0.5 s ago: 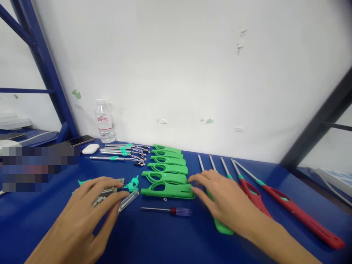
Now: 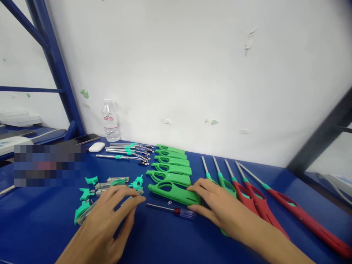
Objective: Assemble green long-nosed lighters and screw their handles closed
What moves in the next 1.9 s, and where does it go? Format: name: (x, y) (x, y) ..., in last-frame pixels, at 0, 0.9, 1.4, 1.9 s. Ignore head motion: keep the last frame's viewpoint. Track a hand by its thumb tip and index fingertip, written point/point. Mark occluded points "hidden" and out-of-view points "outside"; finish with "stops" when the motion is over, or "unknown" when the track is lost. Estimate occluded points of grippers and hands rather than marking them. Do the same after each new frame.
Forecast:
green handle shell half: (175, 193) (178, 194) (170, 212) (179, 184)
green handle shell half: (175, 197) (178, 197) (170, 218) (168, 230)
left hand: (132, 205)/(147, 200) (133, 204)/(145, 194) (145, 222)/(151, 202) (140, 229)/(149, 221)
right hand: (192, 206)/(186, 192) (195, 200)/(201, 201) (189, 220)/(196, 219) (195, 187)/(196, 194)

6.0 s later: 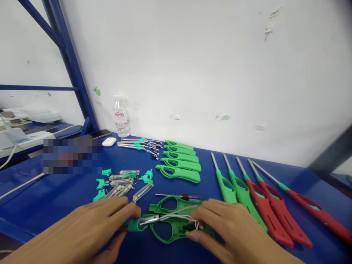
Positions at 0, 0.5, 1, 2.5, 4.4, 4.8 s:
metal nozzle tube with teal collar and wires: (147, 221) (153, 212) (150, 205) (154, 220) (143, 220) (142, 222)
right hand: (188, 236)/(188, 228) (189, 228)/(193, 227) (193, 215)/(201, 207) (181, 241)/(185, 198) (188, 231)/(187, 238) (187, 232)/(186, 237)

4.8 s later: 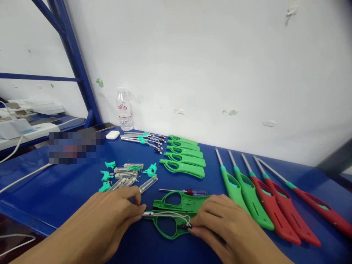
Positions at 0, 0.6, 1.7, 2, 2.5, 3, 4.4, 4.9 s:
teal plastic trigger: (149, 172) (149, 172) (149, 172) (150, 172) (151, 179) (163, 212) (173, 218) (172, 222)
left hand: (139, 207)/(139, 224) (139, 210)/(146, 219) (134, 177)/(137, 179) (147, 172)/(153, 174) (148, 178)/(151, 173) (159, 211)/(164, 210) (160, 206)/(172, 216) (155, 212)/(162, 223)

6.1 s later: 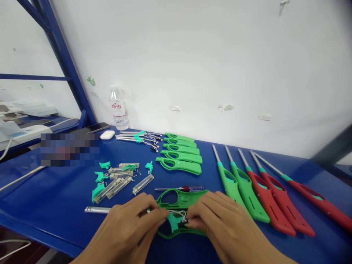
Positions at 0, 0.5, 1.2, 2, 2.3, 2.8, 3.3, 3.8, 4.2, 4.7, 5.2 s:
left hand: (156, 213)/(170, 216) (157, 215)/(171, 214) (153, 216)/(170, 213) (152, 209)/(169, 211) (151, 210)/(170, 214) (168, 224)/(170, 221) (164, 224)/(172, 225) (162, 219)/(168, 224) (138, 201)/(149, 212) (153, 212)/(152, 212) (144, 207)/(143, 227)
right hand: (191, 219)/(191, 224) (189, 217)/(191, 230) (183, 217)/(186, 227) (189, 222)/(186, 230) (190, 223)/(187, 230) (191, 226)/(189, 235) (192, 228)/(192, 238) (187, 235)/(189, 238) (187, 234)/(189, 237) stops

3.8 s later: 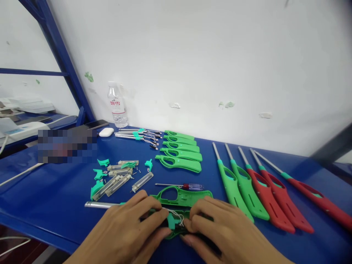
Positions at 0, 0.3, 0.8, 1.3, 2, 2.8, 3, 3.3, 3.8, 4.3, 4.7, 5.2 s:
green handle shell half: (179, 227) (177, 225) (178, 226) (177, 226) (179, 225) (181, 227) (182, 228) (181, 230) (183, 232) (184, 237) stops
metal nozzle tube with teal collar and wires: (142, 207) (143, 207) (145, 213) (145, 213) (143, 211) (144, 212) (144, 212) (144, 213) stops
teal plastic trigger: (172, 221) (176, 232) stops
left hand: (162, 217)/(167, 221) (137, 199)/(148, 209) (152, 210)/(151, 209) (143, 205)/(142, 224) (153, 207)/(162, 215) (158, 206)/(162, 217) (159, 208)/(162, 219) (160, 208)/(163, 220) (159, 210)/(163, 220) (159, 212)/(164, 222) (159, 214)/(166, 223) (157, 214)/(168, 223)
right hand: (186, 232)/(189, 235) (186, 231)/(188, 234) (188, 229)/(190, 235) (188, 229)/(189, 233) (188, 226)/(190, 233) (196, 211)/(186, 214) (197, 218)/(186, 215) (198, 213)/(190, 221) (200, 211)/(189, 212) (200, 213)/(186, 209) (192, 214)/(186, 216) (190, 218)/(185, 223)

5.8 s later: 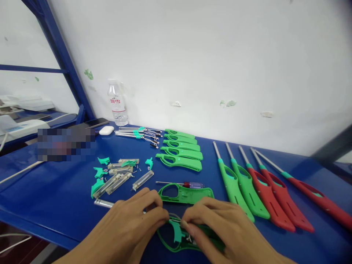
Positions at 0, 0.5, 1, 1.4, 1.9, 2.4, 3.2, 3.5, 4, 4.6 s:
clear fuel tank: (143, 180) (143, 180) (143, 180) (143, 180) (143, 180) (143, 180) (142, 182) (152, 187) (184, 210) (184, 212)
left hand: (157, 213)/(168, 225) (151, 218)/(166, 227) (150, 215)/(172, 209) (139, 207)/(168, 208) (137, 193)/(163, 198) (119, 172)/(137, 164) (137, 182)/(136, 184) (148, 195)/(146, 185) (143, 178)/(147, 174) (135, 173)/(139, 174)
right hand: (189, 219)/(184, 228) (189, 218)/(187, 229) (189, 220)/(185, 227) (191, 219)/(186, 226) (190, 219)/(185, 226) (193, 217)/(187, 223) (196, 204)/(191, 213) (193, 210)/(185, 200) (193, 215)/(181, 200) (194, 217)/(181, 204)

